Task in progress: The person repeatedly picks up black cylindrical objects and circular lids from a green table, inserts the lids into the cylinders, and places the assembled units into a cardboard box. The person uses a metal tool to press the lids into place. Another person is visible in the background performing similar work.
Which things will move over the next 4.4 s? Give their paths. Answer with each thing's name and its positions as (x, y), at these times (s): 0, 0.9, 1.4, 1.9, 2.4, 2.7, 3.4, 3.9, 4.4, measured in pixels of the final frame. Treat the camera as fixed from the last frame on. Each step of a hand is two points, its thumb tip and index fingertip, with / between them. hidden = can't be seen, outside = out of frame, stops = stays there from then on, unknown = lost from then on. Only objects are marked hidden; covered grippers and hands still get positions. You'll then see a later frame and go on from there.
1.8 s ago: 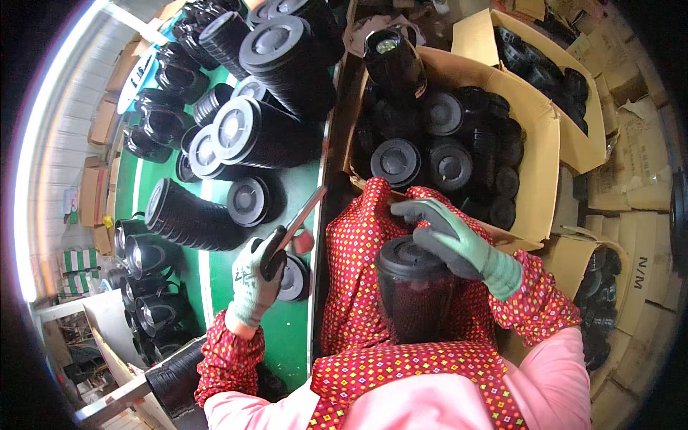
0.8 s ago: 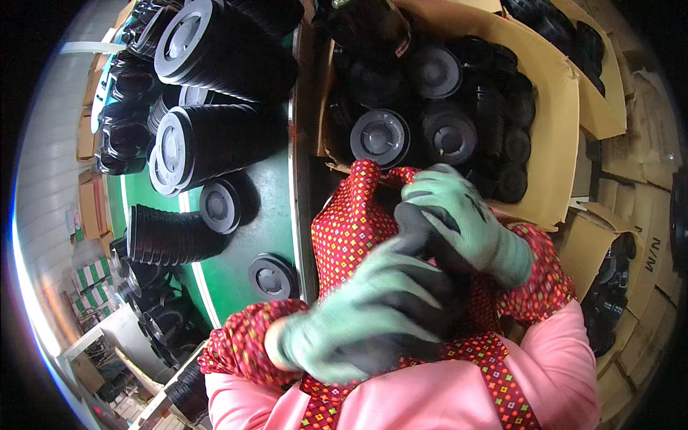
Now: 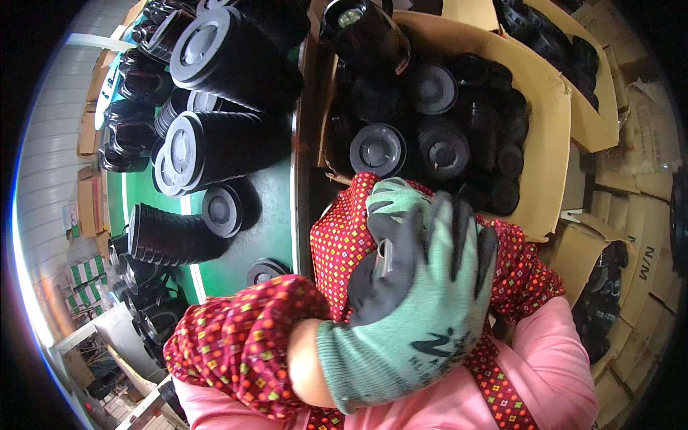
glossy black thermos jug: (368, 288) (368, 288) (368, 288) (368, 288) (368, 288) (393, 293) (299, 238) (104, 184) (133, 171)
metal T-handle tool: (384, 258) (425, 241) (384, 254) (395, 254) (419, 260) (266, 225) (251, 228) stops
left hand: (471, 297)/(478, 230) (402, 268)/(402, 238) (472, 290)/(497, 244) (468, 360)/(469, 332) (451, 303)/(481, 257) (324, 217)/(312, 178) (268, 338)/(245, 316) (105, 203)/(107, 198) (121, 179)/(107, 186)
right hand: (399, 237)/(387, 216) (448, 230)/(426, 207) (354, 218)/(344, 231) (396, 254)/(371, 243) (404, 223)/(379, 203) (438, 341)/(406, 251) (369, 168)/(325, 160) (297, 268)/(289, 253) (303, 290)/(280, 276)

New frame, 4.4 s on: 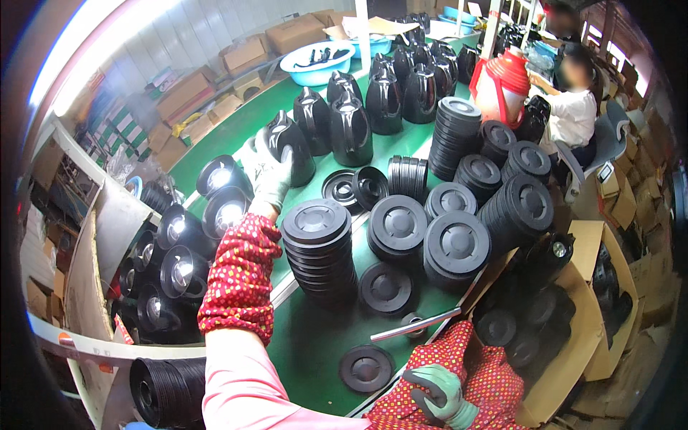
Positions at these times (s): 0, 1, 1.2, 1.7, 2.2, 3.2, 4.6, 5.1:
glossy black thermos jug: (228, 212) (228, 212) (228, 212) (232, 229) (313, 384) (363, 391) outside outside
round black lid: (386, 289) (386, 289) (386, 289) (386, 289) (397, 329) (417, 407) (502, 409) (495, 409)
left hand: (284, 145)/(265, 131) (327, 215)/(328, 203) (291, 176)/(293, 179) (250, 242)/(228, 232) (303, 411)/(298, 404) (368, 392)/(357, 352) (409, 406)/(406, 371) (406, 408)/(397, 374)
right hand: (410, 393)/(408, 375) (415, 390)/(411, 375) (416, 388)/(412, 373) (408, 379)/(406, 367) (366, 379)/(371, 314) (420, 389)/(402, 363) outside/(522, 391) outside/(523, 395)

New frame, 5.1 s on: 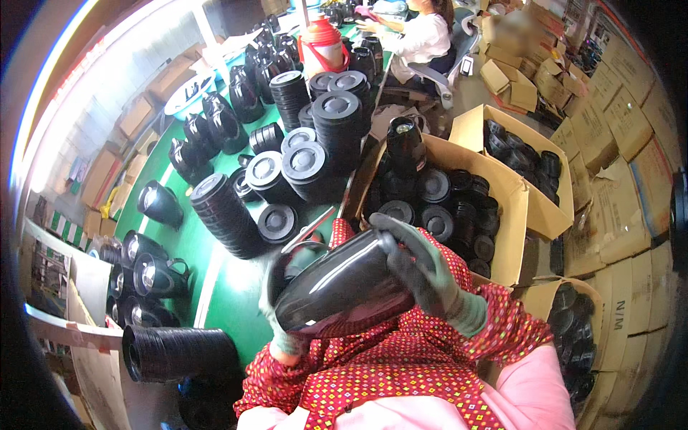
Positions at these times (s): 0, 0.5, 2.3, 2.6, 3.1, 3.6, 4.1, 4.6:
glossy black thermos jug: (344, 285) (343, 291) (385, 275) (414, 262) (408, 273) (405, 306) (415, 297) (415, 297)
metal T-handle tool: (311, 229) (311, 229) (311, 229) (311, 229) (311, 229) (311, 227) (355, 220) (377, 224)
round black lid: (398, 261) (412, 270) (449, 265) (439, 265) (420, 265) (404, 264) (418, 265) (418, 265)
left hand: (306, 279)/(289, 255) (307, 282)/(278, 249) (337, 268)/(335, 245) (366, 299)/(337, 233) (398, 324)/(388, 288) (302, 267)/(292, 232) (322, 249)/(334, 222) (449, 269)/(455, 253)
right hand: (389, 257)/(378, 217) (402, 235)/(377, 234) (443, 264)/(425, 245) (463, 250)/(435, 238) (448, 252)/(422, 245) (384, 258)/(382, 264) (395, 227)/(384, 197) (409, 238)/(399, 239)

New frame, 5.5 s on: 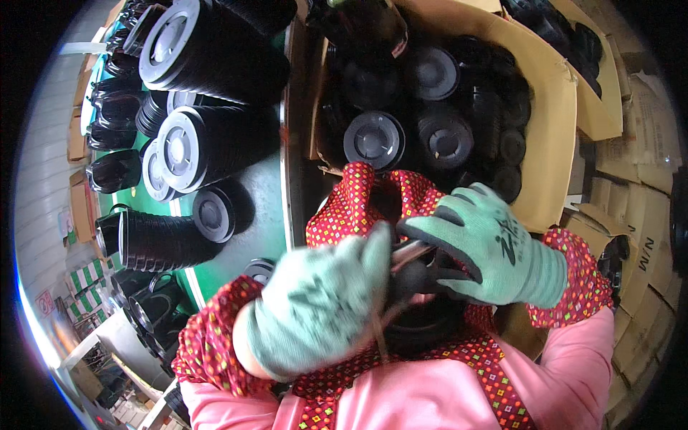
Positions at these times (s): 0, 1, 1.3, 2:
metal T-handle tool: (403, 258) (449, 258) (403, 238) (415, 230)
left hand: (384, 298)/(382, 231) (421, 312)/(454, 277) (506, 302)/(510, 262) (311, 358)/(320, 330)
right hand: (430, 282)/(410, 218) (360, 243)/(324, 236) (361, 251)/(342, 247) (442, 300)/(443, 243)

